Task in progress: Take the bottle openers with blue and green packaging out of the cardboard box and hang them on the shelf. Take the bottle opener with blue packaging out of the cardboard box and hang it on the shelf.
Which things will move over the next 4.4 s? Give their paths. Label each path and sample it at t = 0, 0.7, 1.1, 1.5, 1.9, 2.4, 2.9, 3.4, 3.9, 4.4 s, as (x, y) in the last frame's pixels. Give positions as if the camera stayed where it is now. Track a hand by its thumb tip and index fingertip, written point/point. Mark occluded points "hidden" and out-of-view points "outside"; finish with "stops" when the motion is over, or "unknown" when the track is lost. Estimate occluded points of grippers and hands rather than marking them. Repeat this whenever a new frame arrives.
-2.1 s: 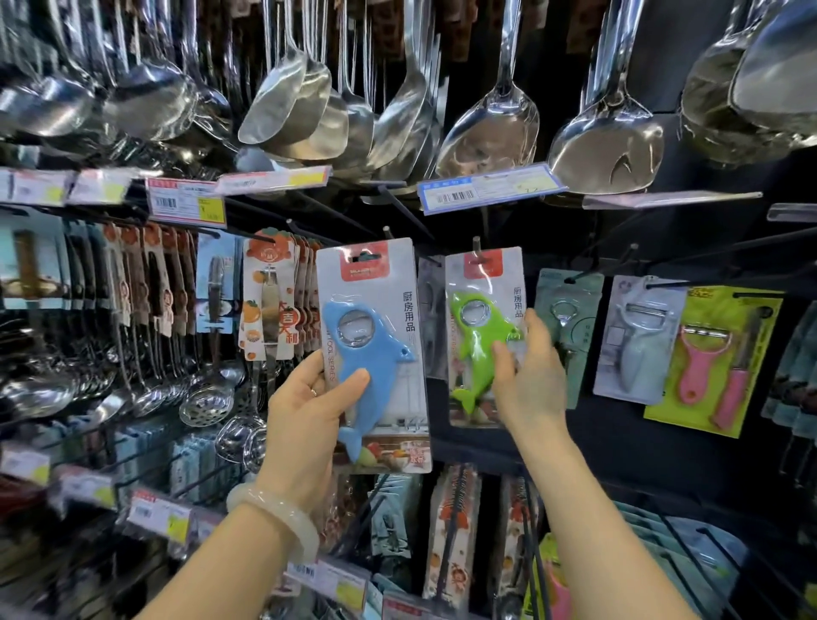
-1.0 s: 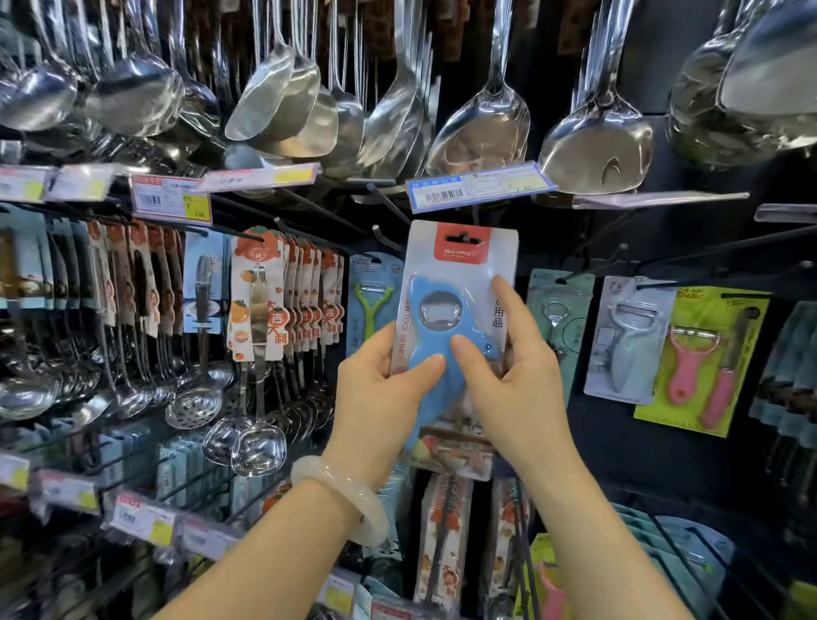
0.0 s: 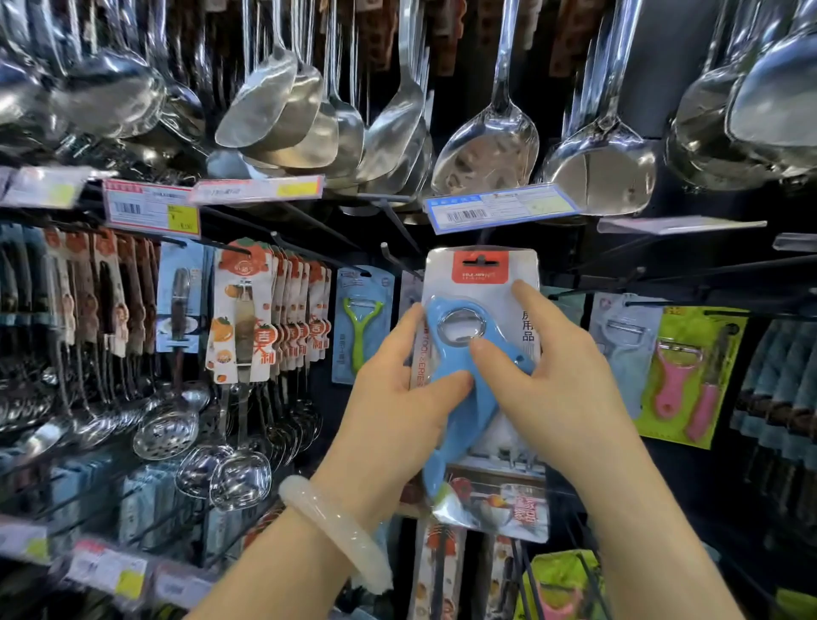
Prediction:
blue dolphin bottle opener pack: (480, 384) (480, 378) (472, 379) (469, 352) (466, 336) stops
left hand: (470, 370)/(460, 293) (466, 381)/(437, 293) (457, 381)/(437, 303) (448, 392)/(449, 325) (450, 443)/(430, 382) outside/(674, 579) unknown
right hand: (474, 336)/(506, 266) (466, 290)/(481, 232) (461, 312)/(481, 250) (469, 377)/(491, 326) (474, 430)/(498, 378) outside unknown

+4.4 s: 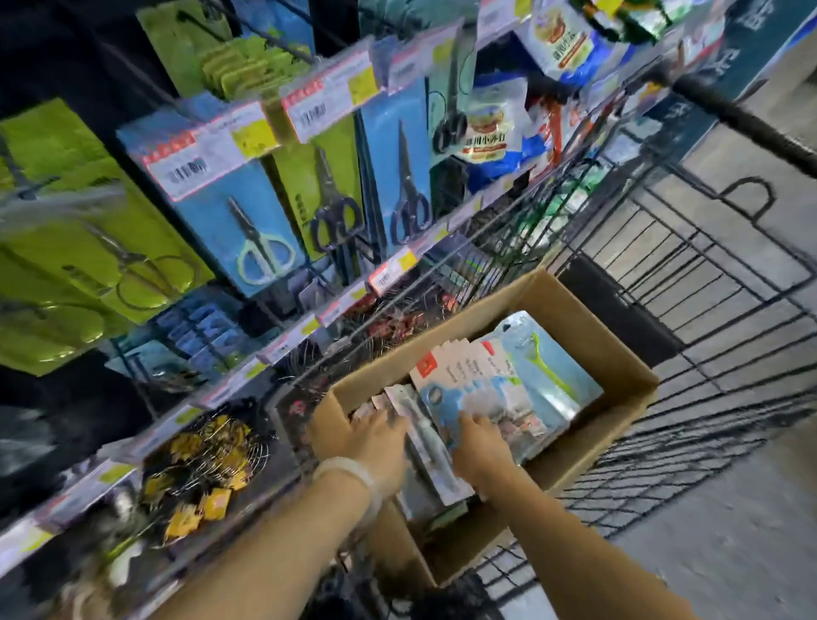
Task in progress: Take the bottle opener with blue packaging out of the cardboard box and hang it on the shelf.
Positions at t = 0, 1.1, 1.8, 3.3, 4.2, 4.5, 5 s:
blue dolphin bottle opener pack: (449, 404) (425, 384) (366, 414) hidden hidden hidden hidden
blue dolphin bottle opener pack: hidden (473, 368) (454, 408) hidden hidden hidden hidden
left hand: (404, 451)/(403, 427) (434, 397)/(416, 387) (378, 426)/(361, 412) unknown
right hand: (454, 443)/(460, 417) (473, 406)/(463, 409) (463, 404)/(460, 394) unknown

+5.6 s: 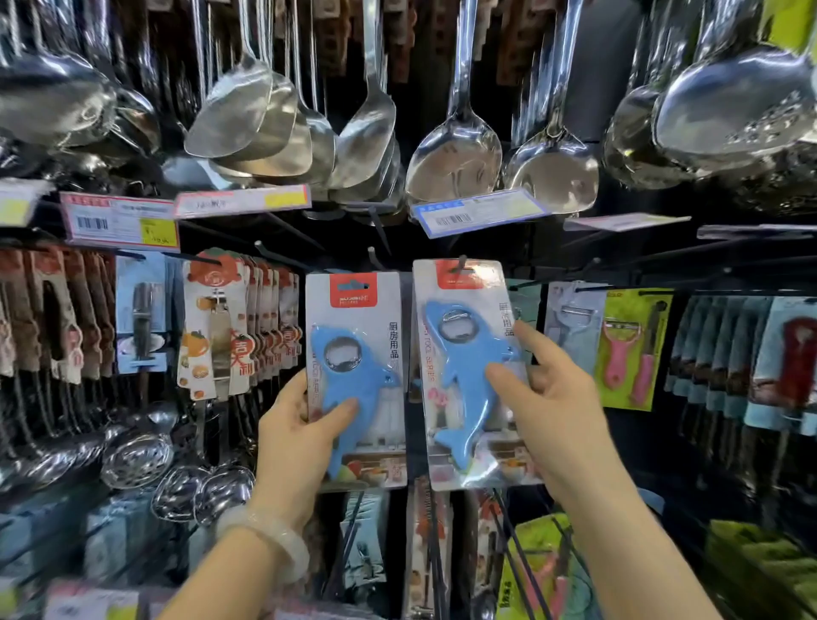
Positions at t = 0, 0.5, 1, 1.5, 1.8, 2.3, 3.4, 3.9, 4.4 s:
blue dolphin bottle opener pack: (356, 380) (376, 392) (470, 352) (476, 358) (478, 360) (476, 366) (440, 330) (454, 339) hidden
blue dolphin bottle opener pack: (470, 373) (447, 335) hidden hidden hidden hidden hidden hidden hidden
left hand: (355, 401)/(348, 367) (376, 415)/(365, 373) (451, 381)/(426, 318) (462, 368)/(416, 293) (463, 370)/(462, 295) (465, 368)/(455, 294) (439, 402)/(411, 343) (613, 561)/(603, 482) outside
right hand: (489, 365)/(509, 313) (459, 361)/(482, 335) (468, 365)/(517, 303) (470, 350)/(508, 285) (473, 346)/(512, 283) (473, 352)/(511, 291) (447, 396)/(478, 342) outside/(633, 573) outside

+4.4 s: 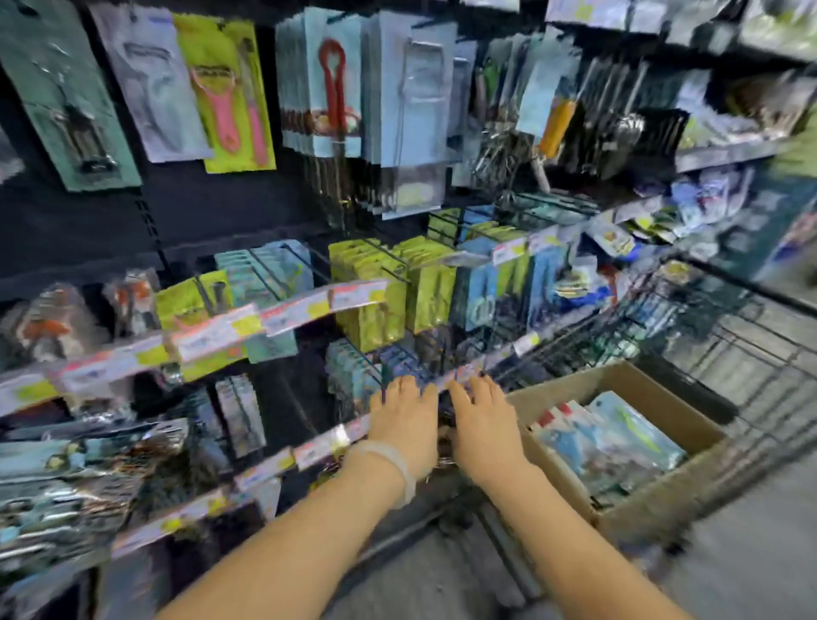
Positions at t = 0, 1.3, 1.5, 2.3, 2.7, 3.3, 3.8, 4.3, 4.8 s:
blue dolphin bottle opener pack: (568, 450) (568, 450) (568, 450) (583, 447) (543, 422) (539, 433) (536, 428) (454, 490) outside
blue dolphin bottle opener pack: hidden hidden hidden (610, 406) (601, 415) (591, 434) (592, 406) (513, 436) (384, 548)
left hand: (427, 430)/(429, 376) (549, 431)/(550, 415) (562, 443)/(552, 416) (603, 429)/(580, 435) (570, 409)/(553, 404) (564, 419)/(544, 402) (562, 418)/(544, 399) (496, 492)/(461, 475) outside
right hand: (452, 417)/(452, 366) (577, 450)/(581, 441) (591, 454)/(588, 442) (624, 456)/(615, 452) (597, 420)/(591, 422) (597, 435)/(598, 434) (603, 410)/(601, 404) (527, 436)/(518, 423) (399, 515)/(380, 489)

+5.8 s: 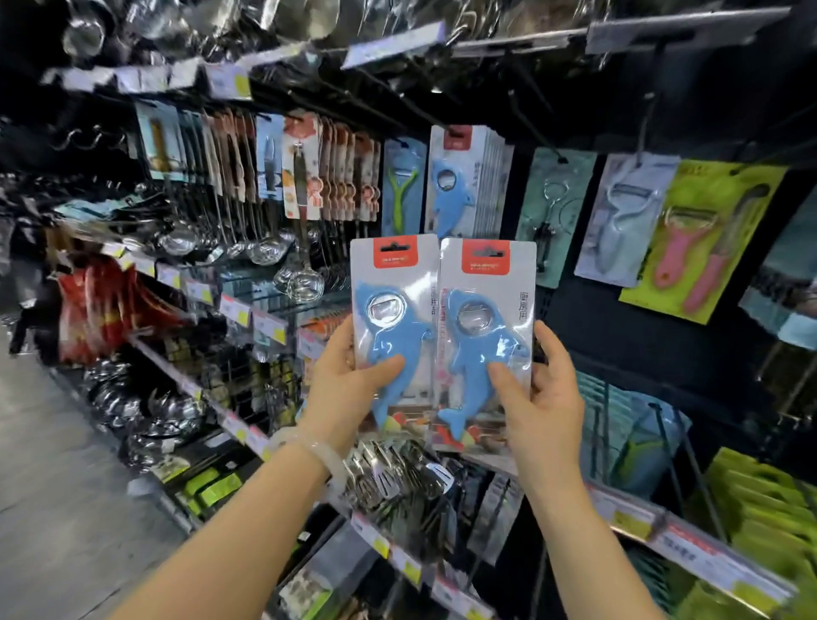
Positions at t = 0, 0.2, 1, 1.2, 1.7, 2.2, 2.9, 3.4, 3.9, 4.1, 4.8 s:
blue dolphin bottle opener pack: (396, 335) (384, 281) (297, 174) (295, 176) (289, 180) (303, 191) (340, 158) (343, 169) (395, 175) (407, 173) (425, 188)
blue dolphin bottle opener pack: (485, 345) (472, 300) (390, 174) (384, 181) (399, 198) (425, 180) hidden hidden hidden hidden hidden
left hand: (402, 359)/(389, 311) (398, 315)/(387, 268) (334, 214)/(320, 173) (333, 216)/(320, 180) (329, 220)/(315, 183) (342, 230)/(334, 192) (379, 197)/(371, 138) (376, 190)/(380, 135) (414, 224)/(422, 167) (416, 257)/(421, 210) (535, 599)/(587, 545)
right hand: (491, 365)/(528, 320) (477, 323)/(518, 283) (397, 185)/(415, 135) (385, 184)/(411, 135) (394, 186)/(436, 147) (412, 207)/(447, 185) (396, 173)/(421, 122) (393, 163)/(430, 118) (423, 207)/(455, 161) (425, 241)/(458, 194) outside/(585, 588)

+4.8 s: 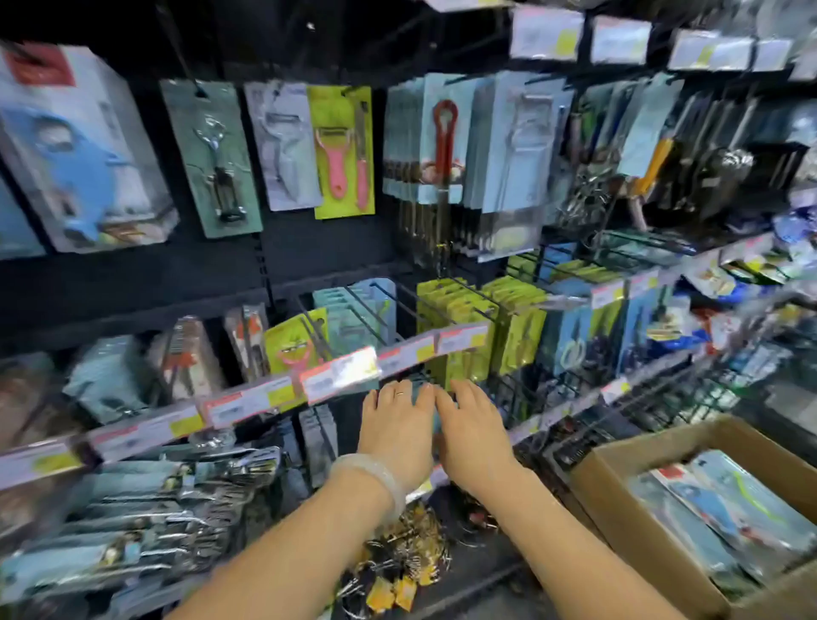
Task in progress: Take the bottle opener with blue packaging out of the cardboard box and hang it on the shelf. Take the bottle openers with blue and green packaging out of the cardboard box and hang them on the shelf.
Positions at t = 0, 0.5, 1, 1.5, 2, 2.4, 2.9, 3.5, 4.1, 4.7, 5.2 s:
blue dolphin bottle opener pack: (705, 509) (705, 509) (705, 509) (705, 509) (705, 509) (700, 504) (712, 508) (680, 505) (681, 502) (635, 509) outside
green dolphin bottle opener pack: hidden hidden hidden hidden (719, 480) (719, 480) (723, 484) (729, 490) (735, 497) (692, 474) outside
left hand: (430, 431)/(429, 378) (631, 575)/(621, 516) (690, 566)/(678, 522) (679, 511)/(676, 481) (696, 509)/(678, 492) (705, 509)/(679, 496) (710, 505)/(679, 492) (702, 504)/(677, 495) (704, 504)/(683, 492) (674, 522)/(641, 516) outside
right hand: (439, 460)/(437, 403) (664, 593)/(646, 529) (707, 576)/(703, 538) (695, 508)/(701, 496) (715, 515)/(711, 501) (703, 512)/(712, 482) (719, 517)/(726, 498) (724, 494)/(722, 497) (732, 507)/(746, 496) (701, 507)/(698, 468) outside/(637, 586)

